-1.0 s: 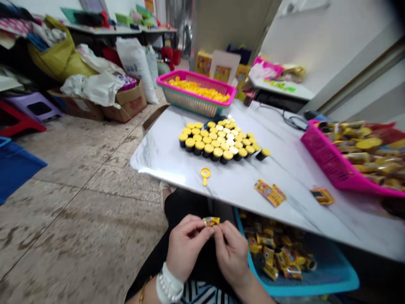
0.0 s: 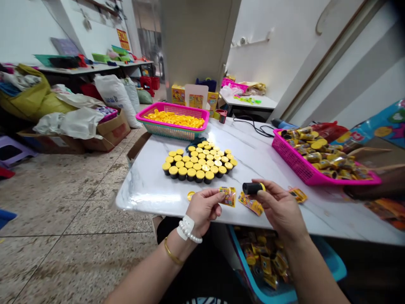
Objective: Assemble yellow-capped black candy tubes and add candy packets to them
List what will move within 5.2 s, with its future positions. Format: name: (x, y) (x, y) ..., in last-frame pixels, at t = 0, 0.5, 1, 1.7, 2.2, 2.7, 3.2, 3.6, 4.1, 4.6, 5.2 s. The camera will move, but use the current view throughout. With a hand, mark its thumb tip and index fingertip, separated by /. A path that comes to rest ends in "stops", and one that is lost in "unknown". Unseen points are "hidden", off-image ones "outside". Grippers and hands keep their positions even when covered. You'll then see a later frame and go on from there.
black tube with yellow cap: (253, 188) (249, 199) (243, 206) (220, 238) (216, 247) (209, 249) (213, 264) (216, 266) (215, 274) (213, 260) (212, 254)
yellow printed candy packet sleeve: (227, 196) (232, 197) (231, 204) (216, 238) (212, 245) (206, 247) (210, 259) (214, 262) (214, 270) (213, 259) (211, 252)
left hand: (228, 191)/(225, 193) (232, 194)/(227, 195) (227, 198)/(228, 206) (231, 247)/(225, 237) (221, 251)/(222, 242) (212, 254)/(212, 246) (211, 258)/(212, 262) (215, 254)/(216, 267) (215, 256)/(215, 273) (211, 245)/(211, 257) (215, 250)/(213, 256)
right hand: (257, 190)/(254, 180) (250, 199)/(249, 193) (242, 213)/(247, 201) (230, 249)/(224, 231) (223, 260)/(224, 246) (215, 260)/(216, 249) (220, 267)/(219, 257) (223, 271)/(220, 260) (221, 276)/(216, 268) (220, 274)/(221, 255) (218, 268)/(218, 251)

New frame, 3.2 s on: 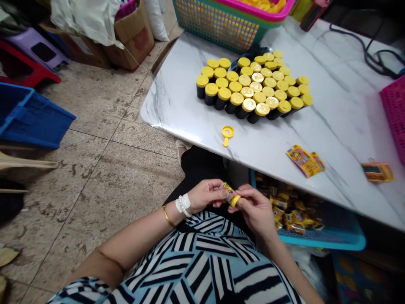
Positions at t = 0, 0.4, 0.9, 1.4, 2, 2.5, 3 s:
black tube with yellow cap: (232, 197) (235, 199) (232, 204) (231, 193) (231, 189) (236, 193) hidden
yellow printed candy packet sleeve: (228, 192) (232, 195) (230, 201) (230, 192) (229, 186) (236, 190) hidden
left hand: (232, 192)/(228, 194) (238, 191)/(233, 199) (236, 191)/(229, 202) (233, 182)/(228, 190) (237, 187)/(230, 190) (241, 190)/(237, 200) (256, 199)/(250, 204)
right hand: (237, 200)/(238, 193) (238, 203)/(239, 196) (236, 206)/(234, 200) (233, 203)/(239, 192) (233, 200)/(236, 188) (239, 199)/(238, 195) (319, 180)/(316, 178)

